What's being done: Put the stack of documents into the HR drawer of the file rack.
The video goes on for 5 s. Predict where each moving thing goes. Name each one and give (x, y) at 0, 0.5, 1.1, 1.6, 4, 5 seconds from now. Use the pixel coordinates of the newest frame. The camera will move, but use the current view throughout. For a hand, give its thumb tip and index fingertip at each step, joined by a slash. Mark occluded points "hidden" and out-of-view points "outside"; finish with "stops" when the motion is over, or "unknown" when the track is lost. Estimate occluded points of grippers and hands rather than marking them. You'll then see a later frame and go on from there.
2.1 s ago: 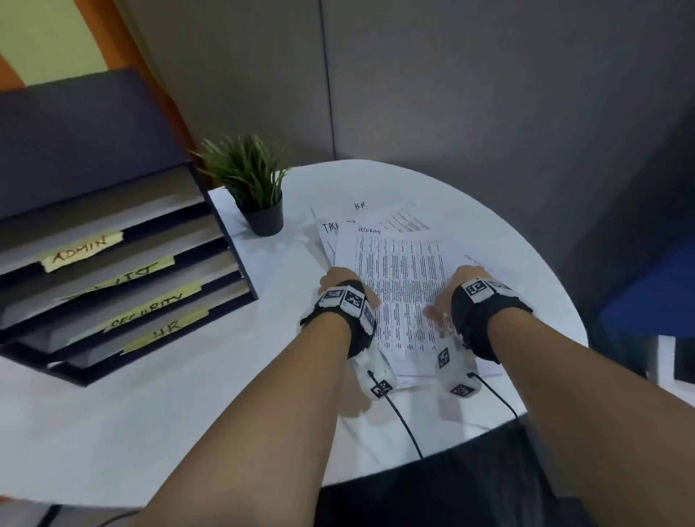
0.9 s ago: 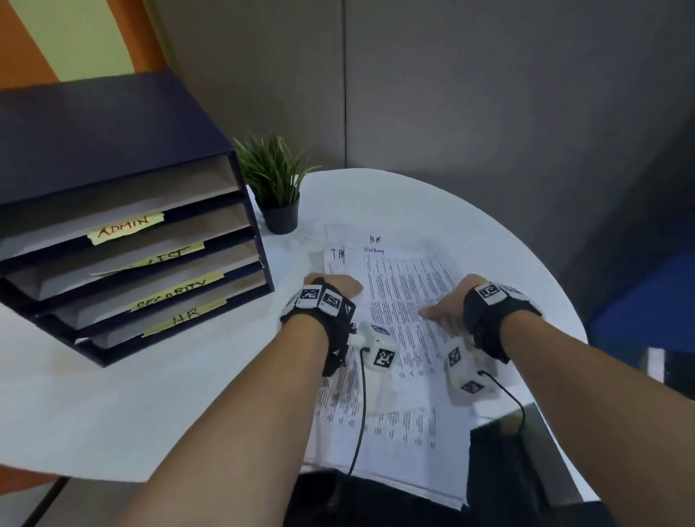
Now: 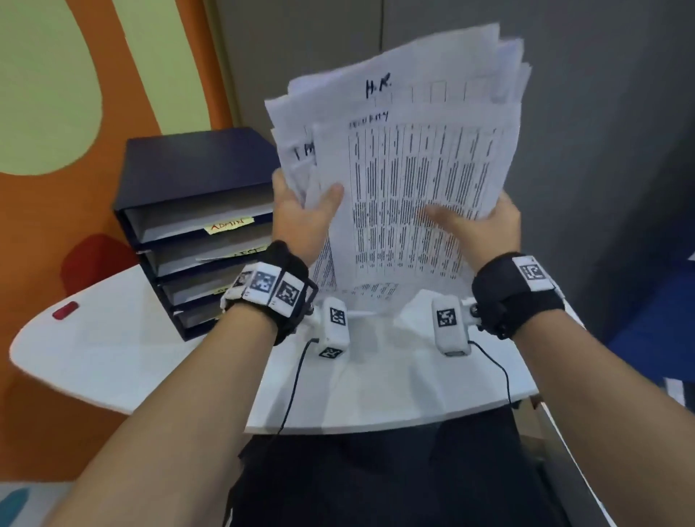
large stack of printed documents: (400, 174) (406, 197) (413, 250) (400, 344) (388, 362) (388, 362)
printed sheet marked Security: hidden hidden hidden hidden (267, 331) (261, 305)
left hand: (340, 190)/(305, 175) (358, 196)/(322, 179) (366, 223)/(341, 203) (365, 310)/(331, 293) (199, 313)/(194, 317) (190, 290)/(198, 297)
right hand: (430, 210)/(455, 188) (422, 227)/(439, 211) (425, 259)/(441, 244) (417, 332)/(449, 320) (305, 298)/(308, 299) (293, 267)/(302, 272)

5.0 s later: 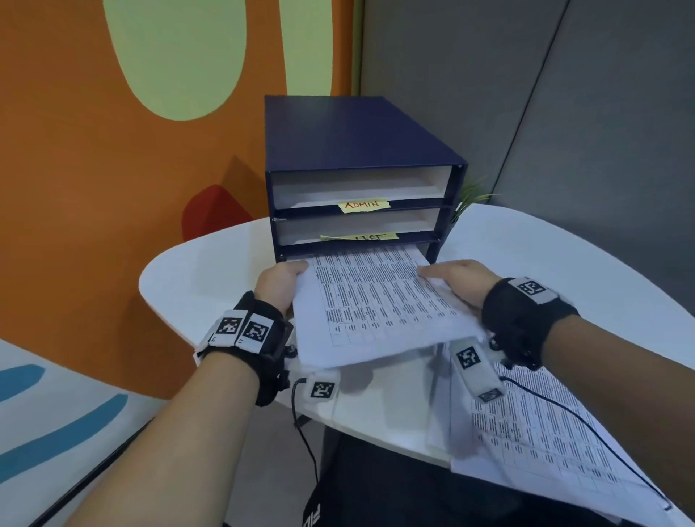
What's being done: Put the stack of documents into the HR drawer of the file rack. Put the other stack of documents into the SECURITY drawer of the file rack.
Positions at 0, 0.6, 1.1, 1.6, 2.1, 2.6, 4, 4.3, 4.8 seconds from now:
printed sheet marked Security: (375, 299) (372, 271) (376, 257) (364, 259) stops
printed sheet marked Security: hidden hidden hidden hidden hidden hidden (564, 417) (590, 419) (616, 419)
left hand: (307, 266)/(311, 274) (323, 269)/(323, 273) (332, 263)/(331, 266) (328, 268)/(328, 268) (351, 284)/(320, 260) (351, 276)/(335, 255) (487, 357)/(469, 339) (490, 357)/(473, 342) (500, 351)/(494, 360)
right hand: (420, 267)/(424, 273) (441, 282)/(443, 286) (429, 269)/(430, 272) (413, 266)/(409, 258) (408, 255)/(405, 252) (417, 264)/(414, 255) (637, 433)/(635, 397) (653, 432)/(666, 384) outside

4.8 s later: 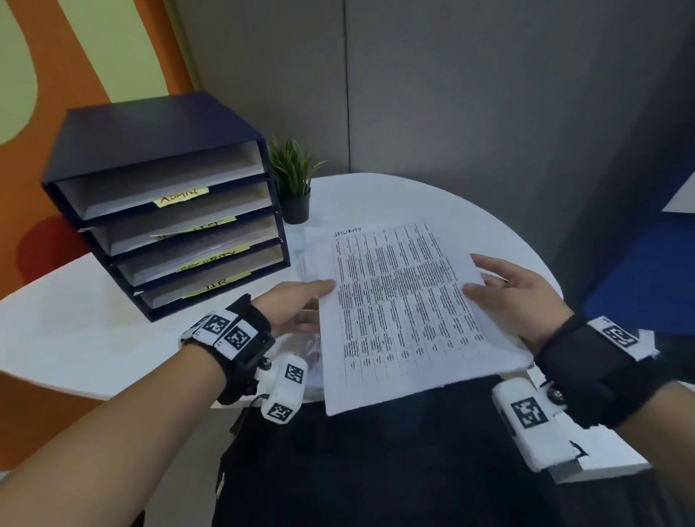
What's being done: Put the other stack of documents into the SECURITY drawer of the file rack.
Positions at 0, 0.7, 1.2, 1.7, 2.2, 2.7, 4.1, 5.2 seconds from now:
printed sheet marked Security: (404, 310) (271, 307) (222, 291) (204, 261) (206, 250) (197, 250) stops
creased printed sheets marked Security: hidden hidden hidden hidden hidden hidden (400, 298) (336, 310)
left hand: (335, 290)/(338, 299) (196, 309)/(210, 311) (163, 315)/(171, 306) (160, 278)/(153, 280) (174, 263)/(166, 267) (220, 250)/(226, 245) (304, 301)/(306, 305) (297, 259)/(291, 269)
right hand: (466, 291)/(461, 263) (337, 294)/(332, 271) (291, 276)/(282, 255) (270, 259)/(270, 264) (239, 233)/(243, 234) (308, 250)/(298, 248) (444, 284)/(452, 284) (370, 268)/(374, 263)

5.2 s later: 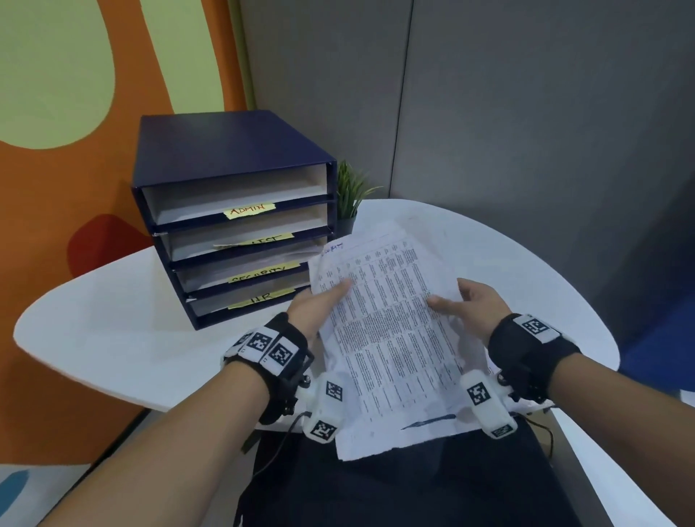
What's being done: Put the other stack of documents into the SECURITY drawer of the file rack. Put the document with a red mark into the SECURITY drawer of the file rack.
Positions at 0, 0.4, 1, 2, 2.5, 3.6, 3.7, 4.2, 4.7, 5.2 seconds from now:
large stack of printed documents: (469, 350) (469, 350) (469, 350) (469, 350) (469, 350) (469, 350) (469, 350) (469, 350) (424, 348) (431, 348)
creased printed sheets marked Security: (389, 339) (360, 351) (314, 348) (298, 309) (273, 280) (259, 261) (265, 261) (254, 262) stops
left hand: (357, 283)/(342, 291) (311, 277)/(302, 285) (227, 293)/(196, 277) (241, 279)/(233, 294) (242, 297)/(241, 305) (220, 275)/(215, 275) (227, 272)/(225, 271) (319, 281)/(322, 274) (377, 297)/(368, 263) (384, 319)/(352, 280)
right hand: (428, 300)/(431, 295) (401, 312)/(402, 313) (384, 336)/(371, 329) (348, 293)/(344, 285) (321, 254)/(323, 257) (310, 251)/(299, 254) (314, 251)/(304, 252) (389, 299)/(383, 296) (441, 371)/(424, 320) (435, 361)/(404, 297)

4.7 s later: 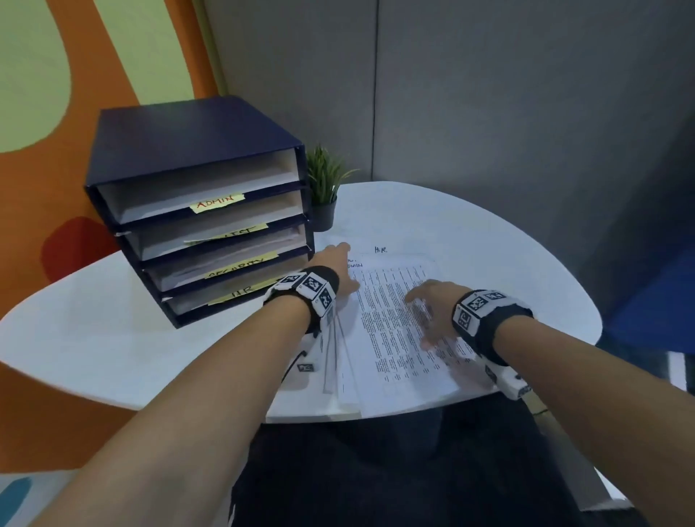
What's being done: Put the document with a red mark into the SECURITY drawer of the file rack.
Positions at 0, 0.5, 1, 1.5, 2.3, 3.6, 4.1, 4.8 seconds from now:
large stack of printed documents: (396, 331) (401, 331) (404, 335) (400, 332) (402, 334) (407, 335) (410, 329) (416, 331)
left hand: (357, 283)/(347, 249) (366, 304)/(332, 267) (344, 296)/(341, 295) (325, 271)/(345, 253) (324, 288)/(341, 300) (365, 274)/(362, 269) (356, 249)/(352, 220) (349, 289)/(350, 294)
right hand: (423, 352)/(406, 303) (418, 343)/(384, 281) (417, 297)/(388, 244) (404, 289)/(389, 272) (398, 286)/(370, 254) (394, 290)/(384, 275) (403, 278)/(391, 264) (420, 282)/(401, 259)

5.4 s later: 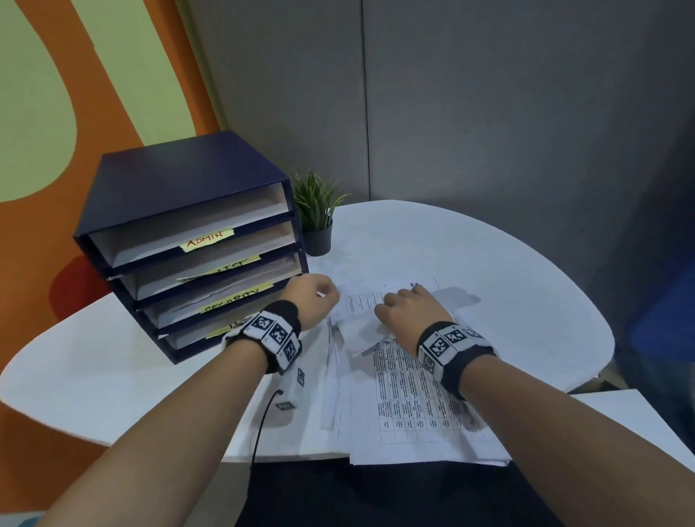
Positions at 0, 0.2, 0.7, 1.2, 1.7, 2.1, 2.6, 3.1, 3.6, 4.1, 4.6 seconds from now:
large stack of printed documents: (407, 378) (409, 382) (412, 383) (413, 384) (419, 397) (423, 402) (424, 403) (429, 404) (433, 408) (432, 402) (439, 406)
left hand: (339, 293)/(337, 302) (342, 303)/(344, 285) (359, 313)/(347, 291) (347, 296)/(341, 300) (352, 284)/(343, 285) (360, 324)/(347, 295) (350, 301)/(341, 303) (345, 341)/(357, 320) (349, 303)/(345, 275) (350, 329)/(356, 324) (332, 307)/(327, 297)
right hand: (397, 320)/(388, 315) (402, 330)/(390, 323) (409, 328)/(389, 318) (403, 322)/(387, 311) (410, 321)/(389, 310) (410, 331)/(390, 319) (409, 331)/(387, 315) (412, 321)/(403, 314) (416, 317)/(403, 308) (420, 316)/(403, 277) (424, 316)/(414, 311)

